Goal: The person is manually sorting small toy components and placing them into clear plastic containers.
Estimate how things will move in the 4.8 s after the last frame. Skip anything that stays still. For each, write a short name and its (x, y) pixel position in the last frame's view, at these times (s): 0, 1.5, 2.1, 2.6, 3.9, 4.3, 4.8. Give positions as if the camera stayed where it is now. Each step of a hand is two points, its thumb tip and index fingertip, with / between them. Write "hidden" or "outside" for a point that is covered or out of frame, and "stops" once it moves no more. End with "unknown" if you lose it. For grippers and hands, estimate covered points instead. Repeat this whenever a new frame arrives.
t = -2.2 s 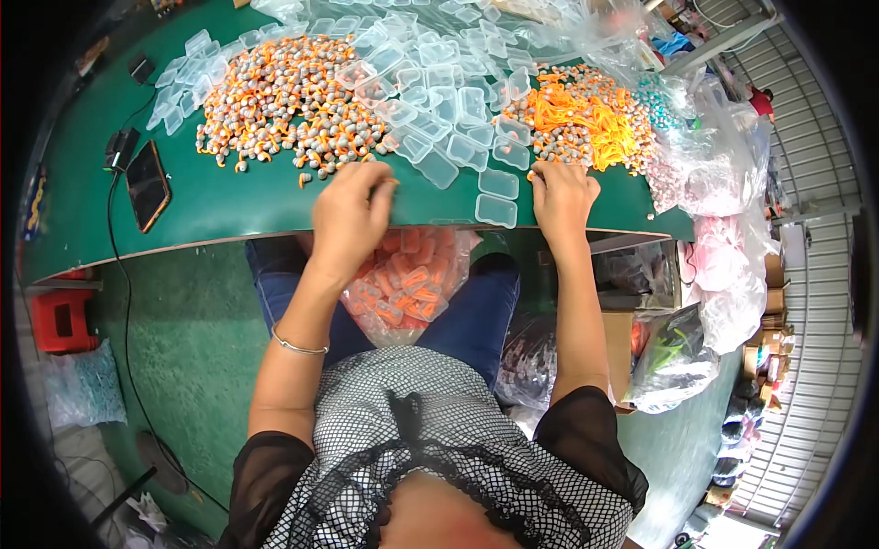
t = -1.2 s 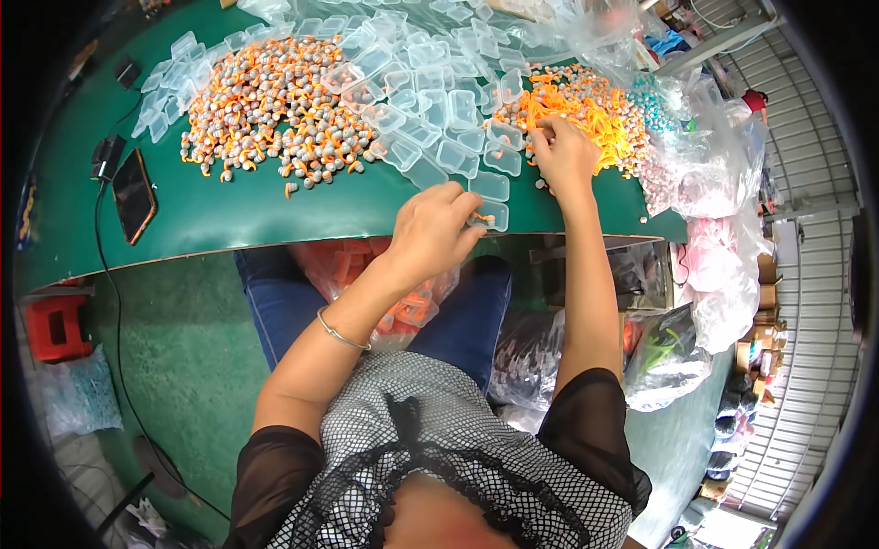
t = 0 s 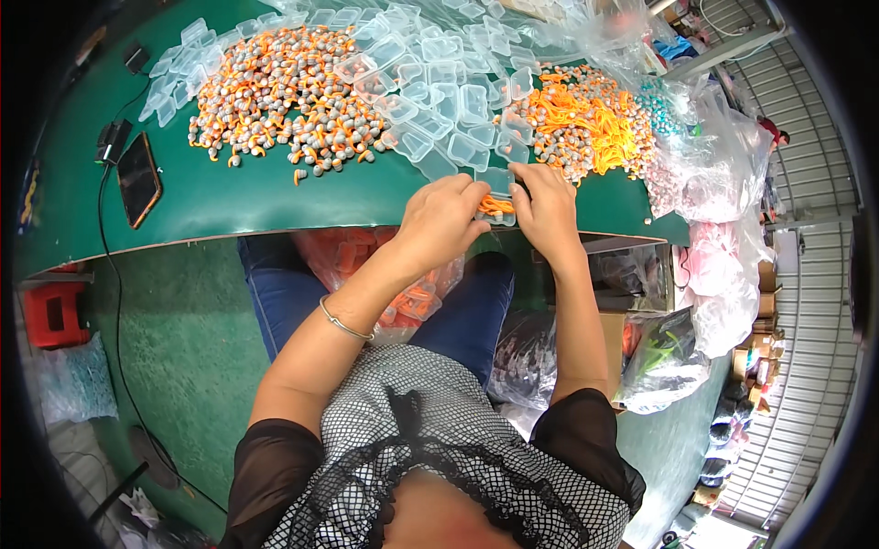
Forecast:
clear plastic hinged case: (496, 196) (463, 251) hidden hidden hidden hidden hidden
clear plastic hinged case: (514, 139) (514, 139) (523, 148) (503, 189) stops
left hand: (481, 224)/(483, 193) (456, 261)/(445, 244) (433, 259)/(433, 245) (368, 154)/(367, 144) (491, 205)/(488, 198) (494, 208)/(488, 203) (497, 223)/(498, 186)
right hand: (514, 186)/(513, 170) (508, 195)/(509, 176) (535, 177)/(538, 169) (512, 219)/(513, 211) (513, 214)/(508, 203) (515, 215)/(511, 206) (552, 117)/(557, 110)

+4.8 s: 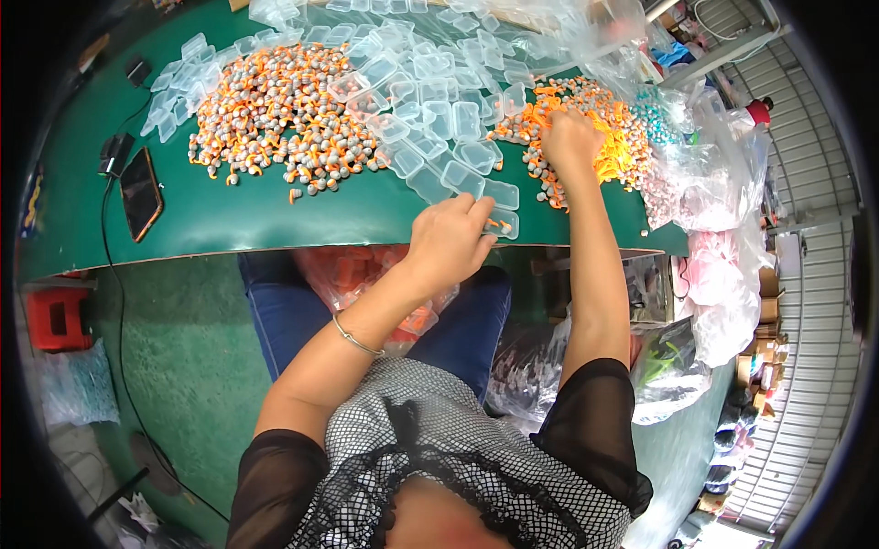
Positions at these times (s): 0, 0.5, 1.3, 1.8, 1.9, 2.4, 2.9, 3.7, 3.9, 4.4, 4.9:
clear plastic hinged case: (501, 209) (501, 209) (500, 211) (502, 218) (502, 219) (499, 228) hidden hidden hidden hidden hidden
clear plastic hinged case: (468, 169) (468, 169) (468, 169) (468, 169) (468, 169) (468, 169) (481, 194) stops
orange cord bundle: hidden (521, 194) (500, 218) (500, 220) (496, 222) hidden hidden hidden hidden hidden hidden
left hand: (490, 239)/(491, 203) (490, 239)/(490, 203) (489, 240)/(489, 202) (488, 238)/(491, 191) (490, 239)/(491, 196) (495, 230)/(483, 223) (448, 284)/(432, 276) (374, 176)/(363, 167) (382, 166)/(373, 162) (376, 166)/(374, 157) (470, 208)/(475, 203)
right hand: (547, 130)/(551, 123) (533, 203)/(534, 192) (511, 196)/(510, 181) (515, 216)/(513, 195) (508, 223)/(508, 198) (494, 237)/(497, 216) (488, 220)/(499, 202) (497, 230)/(501, 209) (510, 188)/(516, 177) (511, 166)/(512, 163) (488, 219)/(494, 213)

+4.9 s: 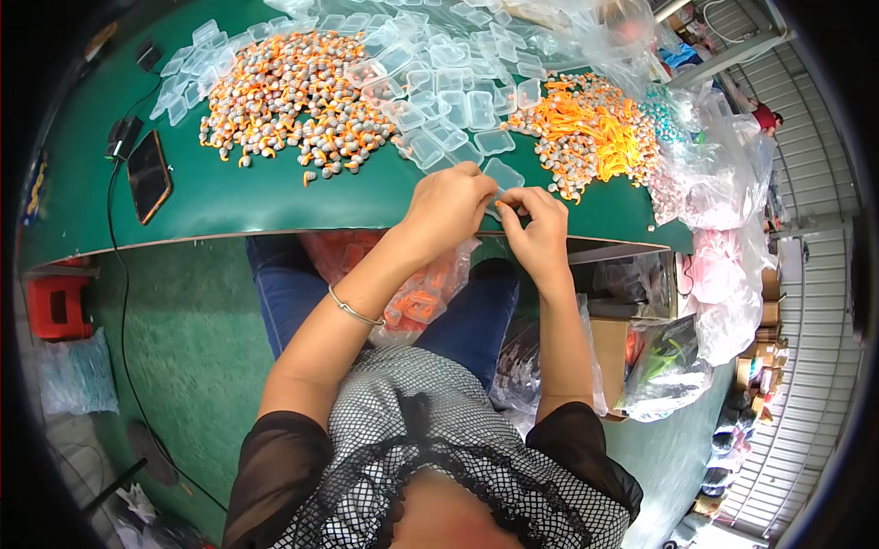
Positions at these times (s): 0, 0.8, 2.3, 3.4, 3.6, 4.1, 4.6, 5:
clear plastic hinged case: (497, 185) (499, 196) (500, 194) (501, 194) (506, 200) (507, 220) hidden hidden
clear plastic hinged case: (494, 141) (494, 141) (494, 141) (494, 141) (494, 141) (494, 141) (497, 142) (509, 159)
orange cord bundle: hidden (570, 111) (503, 205) (502, 206) (501, 207) hidden hidden hidden
left hand: (483, 196)/(488, 192) (490, 224)/(492, 191) (491, 225)/(491, 195) (491, 225)/(489, 197) (493, 227)/(494, 185) (501, 225)/(484, 215) (450, 273)/(449, 258) (393, 165)/(389, 153)
right hand: (501, 208)/(506, 202) (570, 127)/(563, 121) (520, 214)/(521, 207) (523, 184)/(522, 167) (516, 194)/(522, 177) (499, 232)/(502, 211) (506, 152)/(507, 144) (527, 183)/(526, 174)

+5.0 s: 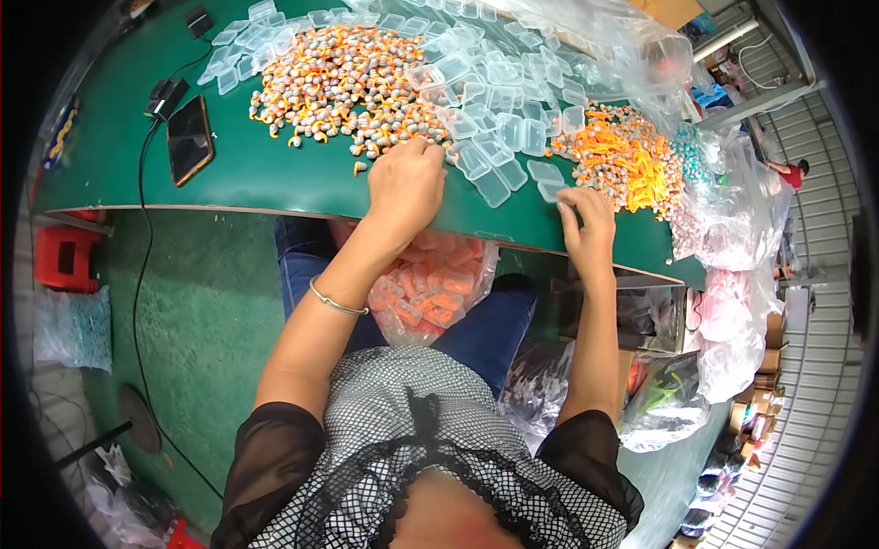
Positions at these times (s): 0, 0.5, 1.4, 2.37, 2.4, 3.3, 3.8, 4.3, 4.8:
clear plastic hinged case: (548, 180) (539, 210) (539, 210) (540, 211) (540, 210) (537, 208) (537, 210) (541, 218) (543, 231)
orange cord bundle: hidden hidden hidden (600, 162) (600, 162) (542, 216) (542, 217) (540, 221) hidden
small gray and orange piece: hidden hidden (565, 174) (544, 225) (544, 225) hidden hidden hidden hidden
left hand: (440, 170)/(437, 157) (440, 165)/(438, 160) (456, 204)/(458, 196) (534, 238)/(533, 214) (535, 238)/(536, 212) (529, 240)/(531, 211) (530, 239)/(529, 211) (531, 240)/(536, 194) (537, 234)/(526, 224)
right hand: (562, 205)/(563, 196) (556, 215)/(558, 209) (569, 180)/(567, 169) (596, 172)/(594, 165) (603, 163)/(600, 155) (551, 223)/(553, 218) (559, 201)/(557, 189) (561, 209)/(563, 199) (541, 240)/(545, 222)

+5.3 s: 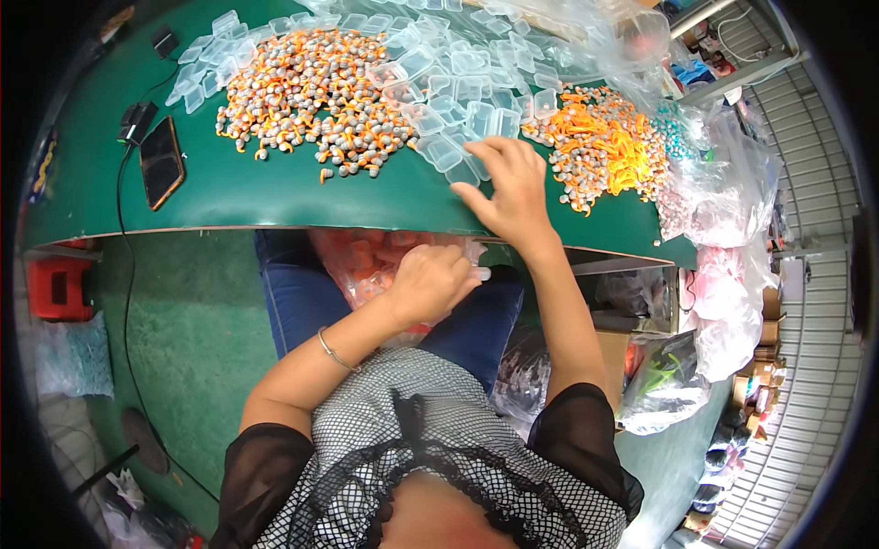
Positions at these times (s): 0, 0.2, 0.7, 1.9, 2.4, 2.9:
clear plastic hinged case: (470, 170) (485, 176) (520, 190) (526, 199) stops
left hand: (474, 284)/(460, 272) (453, 268)/(446, 260) (424, 167)/(421, 155) (429, 174)/(428, 170) (427, 168)/(427, 159) (413, 167)/(412, 161)
right hand: (462, 182)/(470, 152) (452, 174)/(457, 159) (536, 211)/(534, 204) (552, 160)/(553, 157) (557, 168)/(559, 164) (553, 185)/(556, 175)

